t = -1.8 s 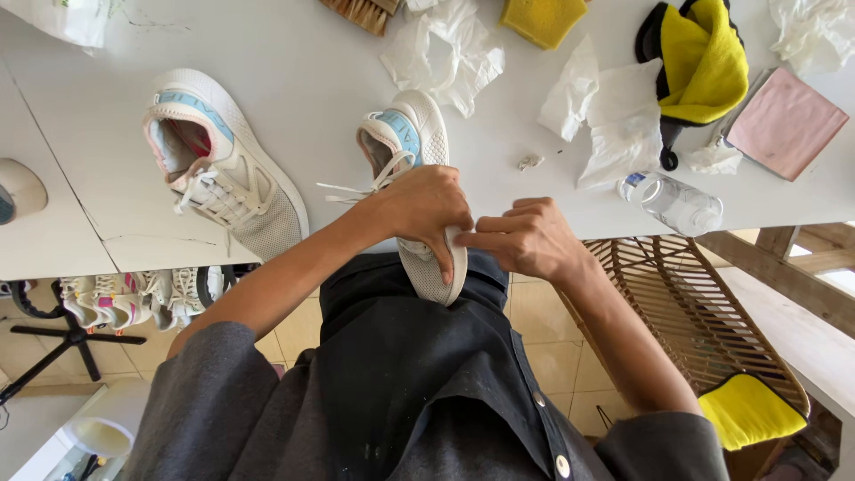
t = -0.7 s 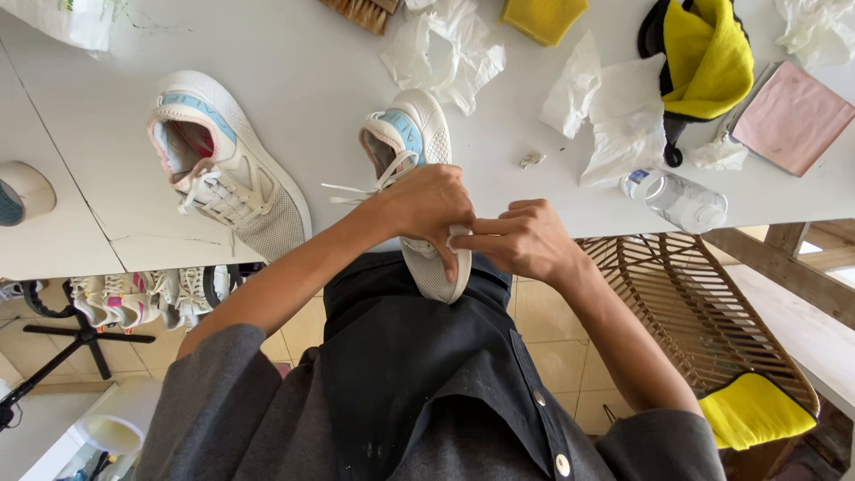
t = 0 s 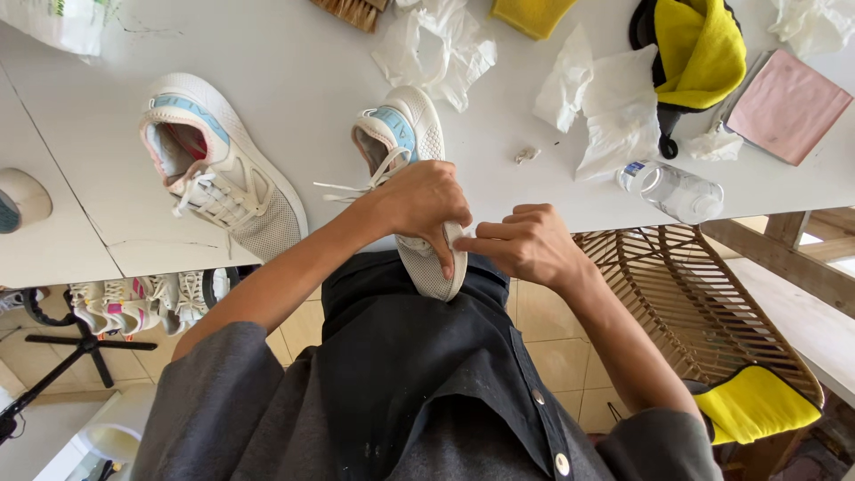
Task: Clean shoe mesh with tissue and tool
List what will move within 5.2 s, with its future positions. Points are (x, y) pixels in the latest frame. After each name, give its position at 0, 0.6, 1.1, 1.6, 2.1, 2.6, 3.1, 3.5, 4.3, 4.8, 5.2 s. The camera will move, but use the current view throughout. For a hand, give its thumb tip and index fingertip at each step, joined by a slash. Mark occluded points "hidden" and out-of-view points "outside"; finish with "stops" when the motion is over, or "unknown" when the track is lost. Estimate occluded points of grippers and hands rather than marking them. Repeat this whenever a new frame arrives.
white mesh sneaker with blue heel: (418, 184) (416, 181) (412, 180) (406, 187) (407, 187) (407, 183) (442, 209) (436, 189) (441, 185) stops
small wad of white tissue: (458, 235) (452, 224) (478, 207) (450, 208) (463, 230) (474, 248) (522, 209) (487, 162) (466, 197) (467, 223) (457, 233)
left hand: (446, 285)/(449, 229) (451, 283)/(447, 229) (450, 267)/(495, 183) (429, 223)/(438, 168) (429, 229)/(433, 182) (394, 275)/(452, 203) (472, 166)/(459, 187) (449, 142)/(429, 139) (469, 180)/(430, 119) (471, 189)/(430, 126) (467, 195)/(428, 131)
right hand: (475, 237)/(464, 248) (469, 220)/(466, 233) (481, 206)/(477, 210) (458, 204)/(453, 202) (464, 212)/(452, 220) (478, 247)/(477, 249) (526, 211)/(527, 207) (489, 172)/(487, 160) (485, 205)/(468, 204) (481, 232)/(464, 228) (472, 240)/(460, 236)

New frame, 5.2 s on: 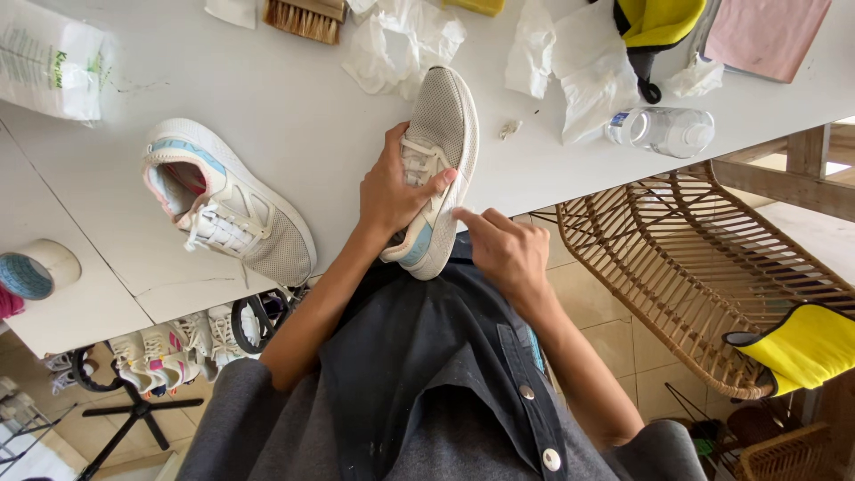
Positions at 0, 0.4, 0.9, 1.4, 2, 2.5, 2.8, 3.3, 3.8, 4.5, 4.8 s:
white mesh sneaker with blue heel: (434, 171) (426, 156) (433, 162) (429, 158) (431, 144) (436, 147) (424, 150) (420, 143) (420, 126) (374, 205) (425, 227)
small wad of white tissue: (453, 212) (487, 173) (482, 164) (480, 123) (430, 43) (434, 90) (435, 118) (438, 163) (448, 177) (464, 201) (473, 214)
thin metal stick tool: hidden hidden (504, 157) (498, 154) (481, 145) stops
left hand: (456, 175)/(409, 124) (459, 187)/(484, 160) (479, 176)/(477, 172) (491, 171)/(457, 91) (493, 123)/(424, 54) (499, 142)/(426, 54) (453, 167)/(412, 93) (427, 203)/(402, 222) (420, 175)/(412, 217) (425, 241)/(391, 262) (441, 256)/(413, 272)
right hand: (469, 216)/(457, 215) (489, 173)/(482, 166) (505, 169)/(501, 153) (489, 123)/(497, 113) (438, 39)/(439, 33) (451, 73)/(451, 70) (452, 148)/(450, 146) (439, 172)/(438, 167) (444, 244)/(445, 236) (446, 248)/(447, 242) (476, 204)/(473, 213)

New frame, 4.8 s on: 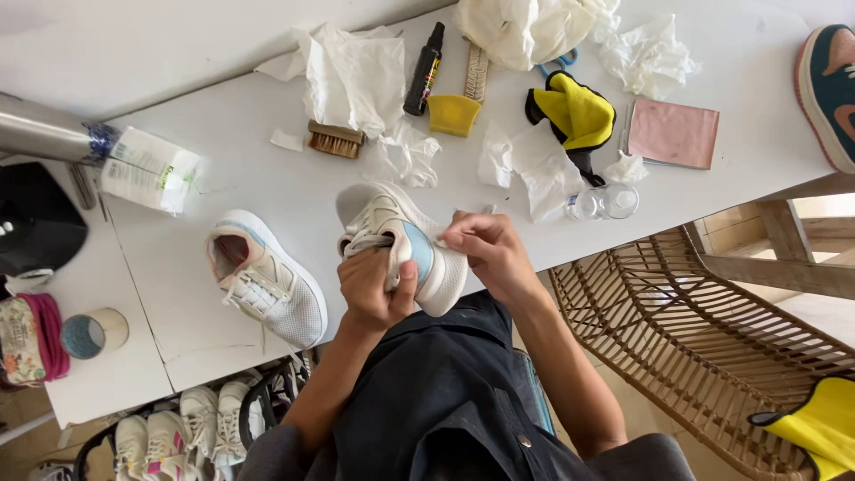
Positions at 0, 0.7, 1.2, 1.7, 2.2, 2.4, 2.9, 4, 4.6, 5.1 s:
white mesh sneaker with blue heel: (403, 244) (370, 253) (378, 271) (395, 284) (380, 269) (406, 264) (387, 271) (362, 240) (372, 244) (381, 238)
small wad of white tissue: (442, 242) hidden hidden hidden hidden (431, 265) (409, 260) (419, 280) (456, 273) (454, 254)
left hand: (413, 261)/(396, 286) (411, 299)/(389, 308) (397, 257)/(380, 274) (405, 276)/(389, 305) (423, 303)/(397, 295) (428, 298)/(399, 301) (364, 241)/(366, 233) (332, 205)/(331, 214) (307, 205)/(328, 195) (299, 227)/(344, 205)
right hand: (445, 235)/(442, 241) (429, 264)/(427, 265) (412, 296)/(413, 301) (432, 258)/(432, 267) (430, 273)/(431, 263) (423, 279)/(420, 272) (405, 262)/(402, 266) (416, 273)/(412, 274) (453, 274)/(457, 275) (455, 248)/(455, 246)

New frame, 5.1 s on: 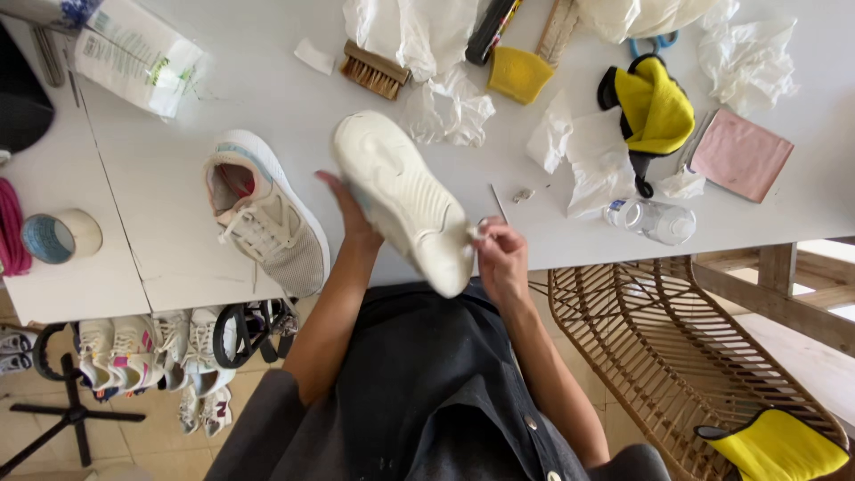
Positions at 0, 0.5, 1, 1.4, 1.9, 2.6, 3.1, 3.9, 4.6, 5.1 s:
white mesh sneaker with blue heel: (403, 203) (418, 230) (405, 215) (379, 226) (260, 271) (145, 262) (149, 260) (141, 249) stops
small wad of white tissue: (474, 234) (448, 237) (497, 194) (474, 182) stops
left hand: (315, 173)/(366, 152) (397, 231)/(374, 219) (382, 190)/(375, 181) (383, 234)/(359, 201) (295, 319)/(231, 284) (184, 289)/(109, 244) (153, 278)/(117, 235) (106, 273)/(108, 233) (217, 254)/(207, 231) (195, 256)/(191, 233)
right hand: (482, 235)/(483, 232) (440, 242)/(448, 227) (464, 207)/(470, 191) (400, 279)/(406, 204) (301, 311)/(284, 239) (131, 285)/(131, 219) (146, 264)/(152, 239) (223, 240)/(226, 223) (232, 244)/(245, 246) (227, 240)/(239, 242)

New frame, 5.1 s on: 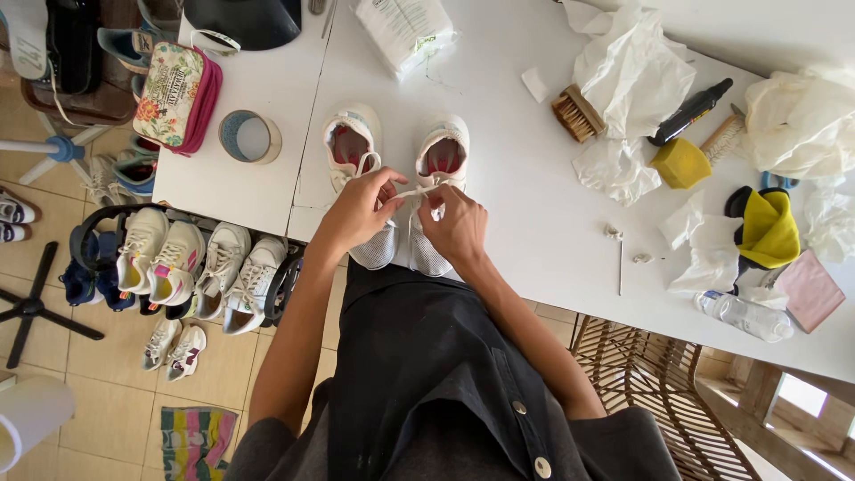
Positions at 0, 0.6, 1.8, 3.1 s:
left hand: (400, 203)/(407, 183) (377, 194)/(377, 191) (421, 198)/(434, 191) (411, 175)/(408, 173)
right hand: (422, 200)/(432, 206) (465, 189)/(474, 208) (436, 180)/(453, 154) (447, 198)/(449, 200)

